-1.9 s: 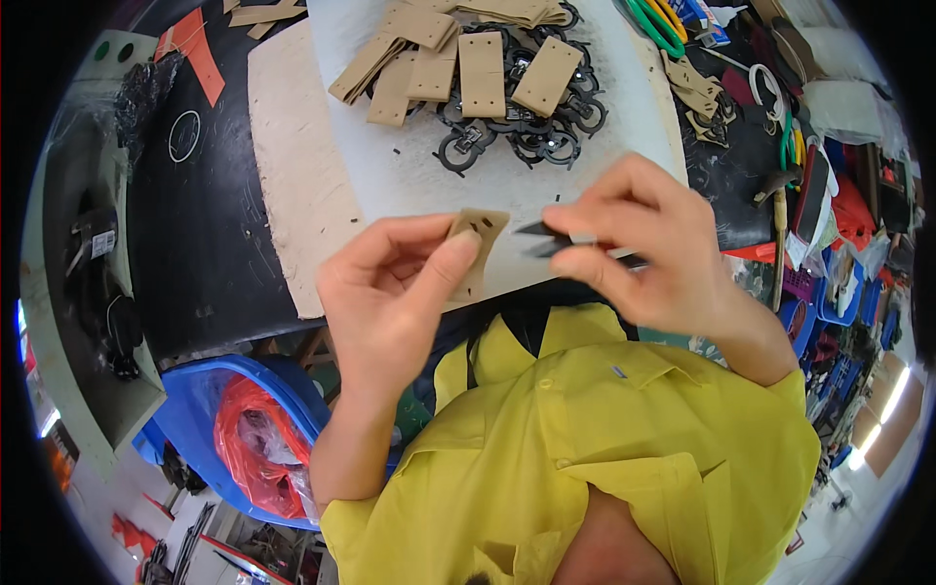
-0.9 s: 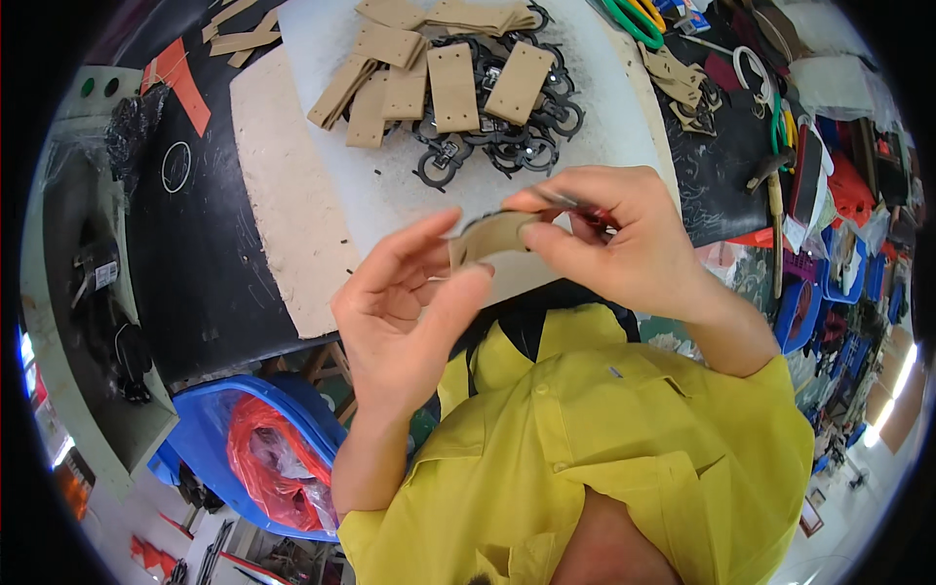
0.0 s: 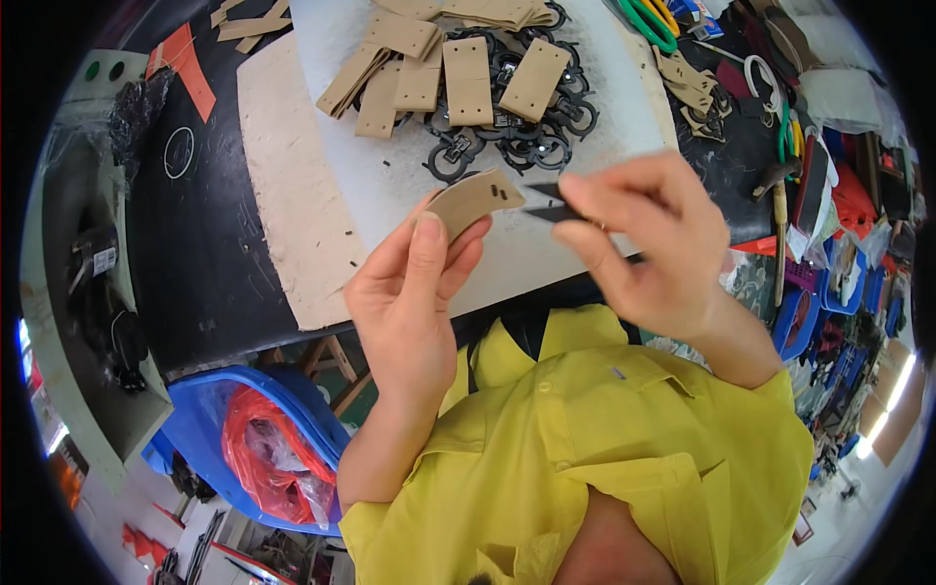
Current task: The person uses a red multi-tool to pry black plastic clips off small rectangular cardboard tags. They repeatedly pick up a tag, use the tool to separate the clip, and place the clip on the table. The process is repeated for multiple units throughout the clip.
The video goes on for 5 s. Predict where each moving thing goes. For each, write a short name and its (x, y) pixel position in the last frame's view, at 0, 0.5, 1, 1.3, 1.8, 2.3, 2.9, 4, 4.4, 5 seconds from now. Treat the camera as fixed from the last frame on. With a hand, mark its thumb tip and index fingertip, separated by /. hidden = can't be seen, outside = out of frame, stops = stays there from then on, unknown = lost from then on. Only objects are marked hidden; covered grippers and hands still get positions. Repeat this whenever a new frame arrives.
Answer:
red-handled thread snips: (573, 209) (517, 249) (719, 129) (713, 136) (566, 287) (564, 282) (556, 273) (662, 196) (550, 268) (568, 212)
tan strap with attached black buckle: (471, 202) (503, 217) (651, 107) (684, 88) stops
black double-ring buckle: (455, 152) (455, 152) (457, 149) (445, 190) (466, 247) (503, 255) (472, 227) (570, 199) (473, 272) (485, 253)
tan strap with punched holes: (535, 79) (535, 79) (535, 79) (535, 79) (535, 79) (535, 79) (535, 79) (460, 243) (458, 236) (472, 243)
left hand: (426, 223)/(442, 194) (467, 251)/(454, 206) (482, 198)/(460, 165) (413, 193)/(420, 164) (448, 240)/(436, 218) (506, 265)/(501, 228) (460, 237)/(447, 227) (439, 239)/(423, 198) (419, 254)/(415, 245) (451, 275)/(453, 258)
right hand: (571, 222)/(578, 189) (538, 260)/(535, 243) (662, 130)/(670, 134) (666, 107)/(669, 87) (526, 253)/(519, 229) (537, 238)/(524, 216) (524, 248)/(533, 217) (590, 217)/(587, 193) (497, 283)/(491, 261) (508, 255)/(508, 229)

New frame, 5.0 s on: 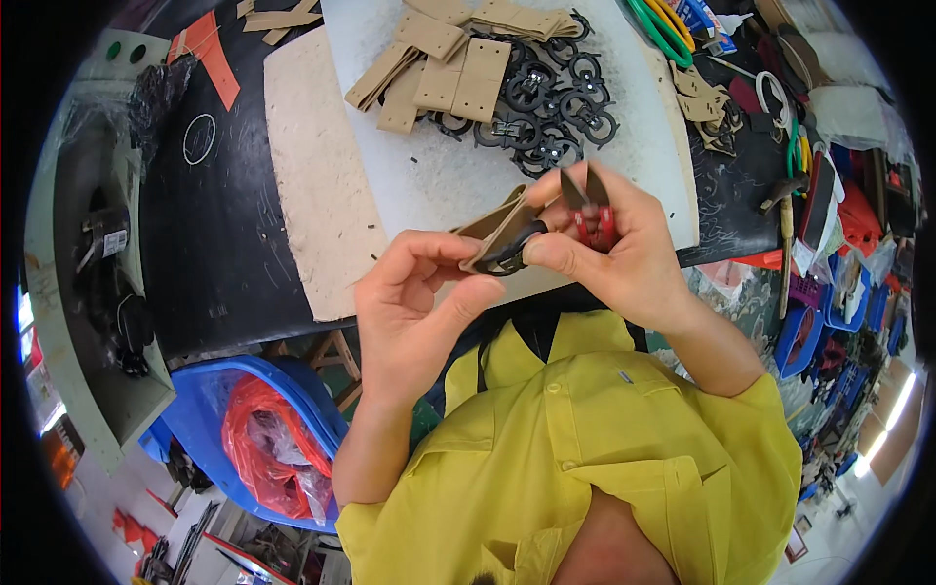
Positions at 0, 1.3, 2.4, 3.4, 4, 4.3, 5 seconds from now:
red-handled thread snips: (591, 214) (578, 239) hidden (625, 252) (594, 277) (581, 210) (604, 251)
tan strap with punched holes: (499, 238) (485, 239) (526, 226) (499, 285) (528, 254) (500, 219) (509, 245)
tan strap with punched holes: (486, 222) (478, 170) stops
left hand: (477, 268)/(479, 252) (481, 256)/(464, 223) (486, 270)/(485, 264) (488, 278)/(481, 259) (503, 270)/(496, 252) (492, 247)/(474, 204) (467, 243)/(476, 231)
right hand: (532, 252)/(533, 227) (530, 268)/(535, 242) (553, 217)/(526, 178) (565, 271)/(553, 246) (548, 297)/(542, 278) (532, 241)/(523, 229) (587, 266)/(584, 241)

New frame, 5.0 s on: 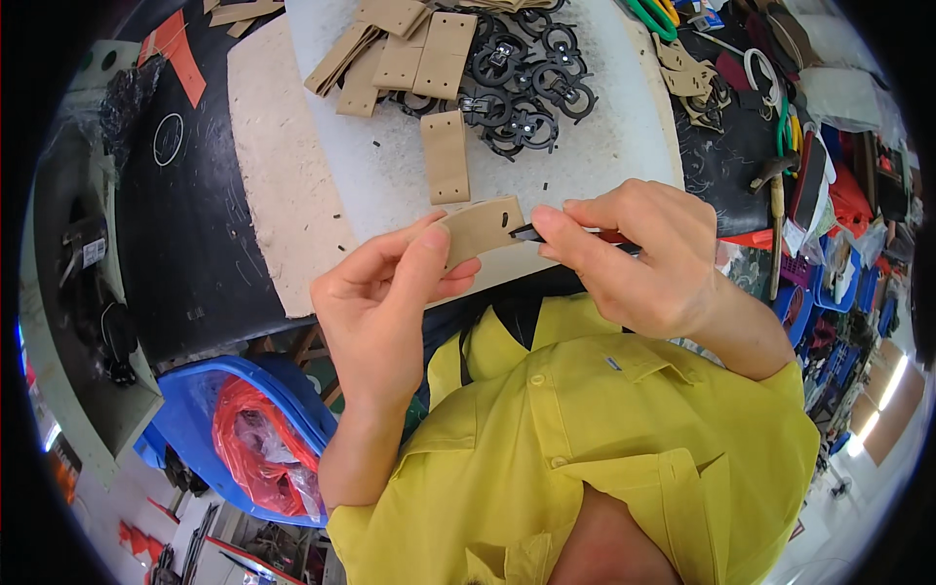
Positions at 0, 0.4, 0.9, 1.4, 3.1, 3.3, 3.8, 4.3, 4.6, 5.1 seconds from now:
red-handled thread snips: (582, 233) (551, 213) (517, 241) (604, 215) (564, 223) (586, 262) (619, 202) (584, 270) (562, 310) (637, 221)
tan strap with punched holes: (477, 230) (461, 192) (504, 204) (502, 199) (690, 84) stops
black double-ring buckle: hidden hidden hidden hidden (478, 182) (503, 189) (490, 215) (480, 225) (481, 237) (562, 188)
left hand: (432, 230)/(443, 216) (404, 215)/(429, 181) (456, 245)/(449, 196) (469, 227)/(458, 183) (470, 173)/(447, 144) (486, 187)/(465, 155) (484, 209)/(468, 178) (471, 224)/(448, 200) (470, 243)/(447, 218) (434, 157)/(439, 103)
right hand: (564, 249)/(560, 223) (561, 231)/(549, 200) (533, 238)/(541, 233) (551, 212)/(548, 187) (532, 216)/(552, 167) (552, 229)/(574, 186) (541, 212)/(545, 179) (530, 250)/(536, 210) (540, 266)/(528, 234) (585, 209)/(573, 170)

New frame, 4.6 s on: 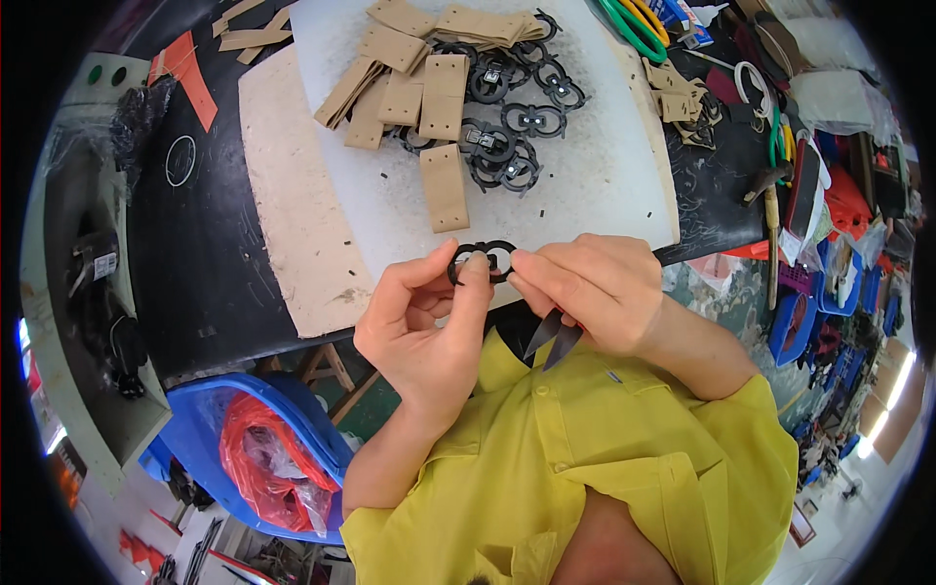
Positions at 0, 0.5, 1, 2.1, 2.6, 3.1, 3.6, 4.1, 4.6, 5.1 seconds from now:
red-handled thread snips: (559, 329) (627, 244) (586, 280) (596, 209) (591, 205) (615, 248) (603, 298) (593, 262) (584, 221) (593, 351)
tan strap with punched holes: (445, 187) (446, 189) (424, 197) (500, 250) (507, 247) (533, 242) (513, 265) (525, 265) (494, 246) (498, 291)
black double-ring buckle: (483, 263) (557, 216) (491, 283) (526, 260) (532, 252) (536, 275) (526, 290) (533, 283) (501, 254) hidden
black double-ring buckle: (417, 139) (413, 154) (410, 168) (403, 182) stops
left hand: (473, 269)/(451, 246) (438, 188)/(442, 138) (400, 197)/(402, 162) (477, 286)/(474, 246) (480, 275)/(482, 242) (483, 275)/(486, 233) (481, 262)/(495, 251) (521, 299)/(503, 260) (493, 264)/(464, 206) (475, 279)/(477, 254)
right hand: (538, 289)/(526, 260) (579, 235)/(566, 200) (522, 286)/(520, 271) (554, 238)/(532, 222) (564, 215)/(543, 220) (549, 274)/(549, 251) (544, 292)/(545, 274) (529, 281)/(531, 249) (528, 263)/(526, 255) (552, 293)/(544, 263)

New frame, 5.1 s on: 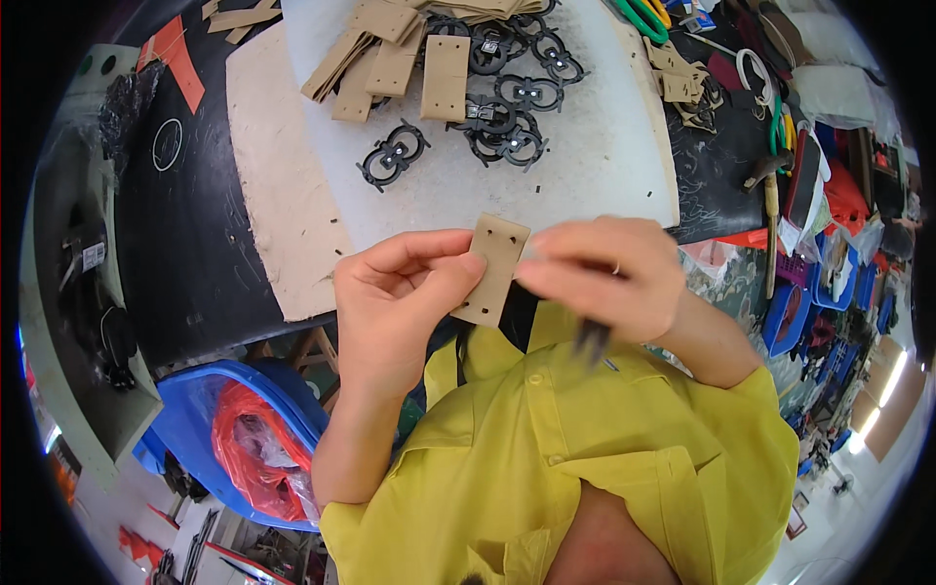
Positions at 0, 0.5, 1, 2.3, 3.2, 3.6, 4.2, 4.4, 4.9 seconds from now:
red-handled thread snips: (592, 333) (589, 242) (548, 253) (567, 203) (546, 224) (567, 192) (532, 209) (540, 219) (618, 187)
tan strap with punched holes: (491, 269) (509, 287) (479, 286) (468, 191) (469, 215) (456, 177) (512, 183) (510, 188) (505, 184)
black double-ring buckle: hidden hidden hidden hidden hidden hidden (516, 158) (511, 176) (519, 178)
left hand: (467, 256)/(470, 230) (506, 276)/(501, 257) (477, 272)/(476, 260) (446, 206)/(441, 212) (443, 220)/(445, 204) (416, 191)/(448, 170) (463, 207)/(486, 163) (479, 217)/(480, 163) (475, 200)/(471, 160)
right hand: (549, 271)/(540, 239) (531, 243)/(534, 236) (581, 258)/(550, 239) (505, 237)/(502, 230) (563, 244)/(565, 210) (568, 222)/(578, 181) (551, 215)/(556, 205) (552, 207)/(548, 192) (567, 191)/(562, 165)

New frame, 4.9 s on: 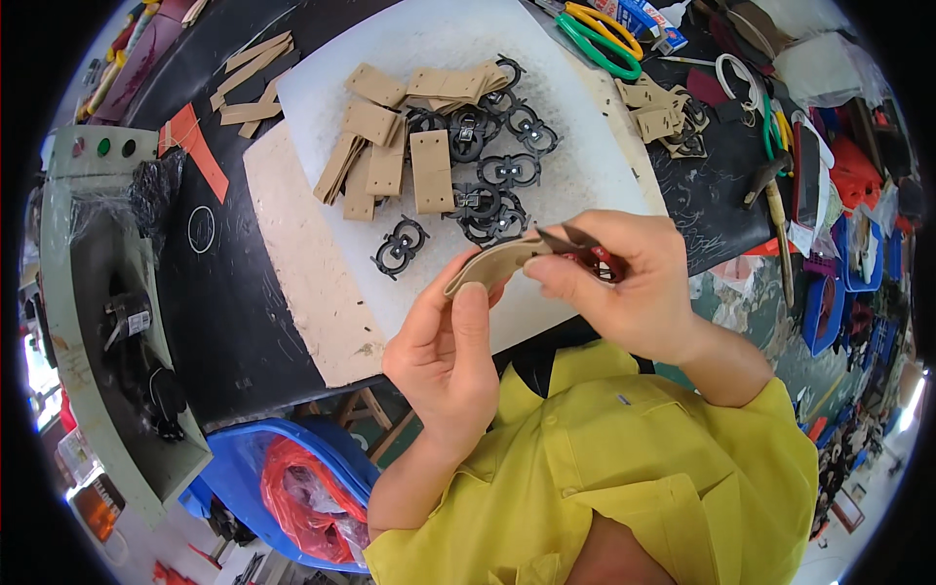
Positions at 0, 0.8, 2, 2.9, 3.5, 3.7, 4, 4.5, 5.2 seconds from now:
red-handled thread snips: (591, 256) (609, 198) (576, 167) (594, 300) (586, 246) (583, 269) (547, 356) (636, 267) (596, 274)
tan strap with punched holes: (497, 263) (516, 258) (650, 126) stops
black double-ring buckle: (509, 255) (521, 256) (649, 128) stops
black double-ring buckle: (507, 171) (507, 171) (509, 175) (493, 262) (482, 273) (477, 282) (464, 311) (541, 216) (509, 278)
left hand: (465, 289)/(462, 250) (439, 274)/(438, 238) (509, 186)/(497, 155) (493, 245)/(482, 234) (482, 272)/(458, 249) (470, 279)/(446, 270) (463, 304)/(438, 301) (424, 218)/(402, 204) (422, 323)/(404, 317)
right hand: (544, 269)/(538, 245) (566, 225)/(547, 213) (546, 173)/(542, 152) (550, 281)/(546, 246) (527, 274)/(532, 263) (518, 290)/(524, 270) (520, 331)/(508, 301) (571, 243)/(559, 218) (539, 279)/(527, 267)

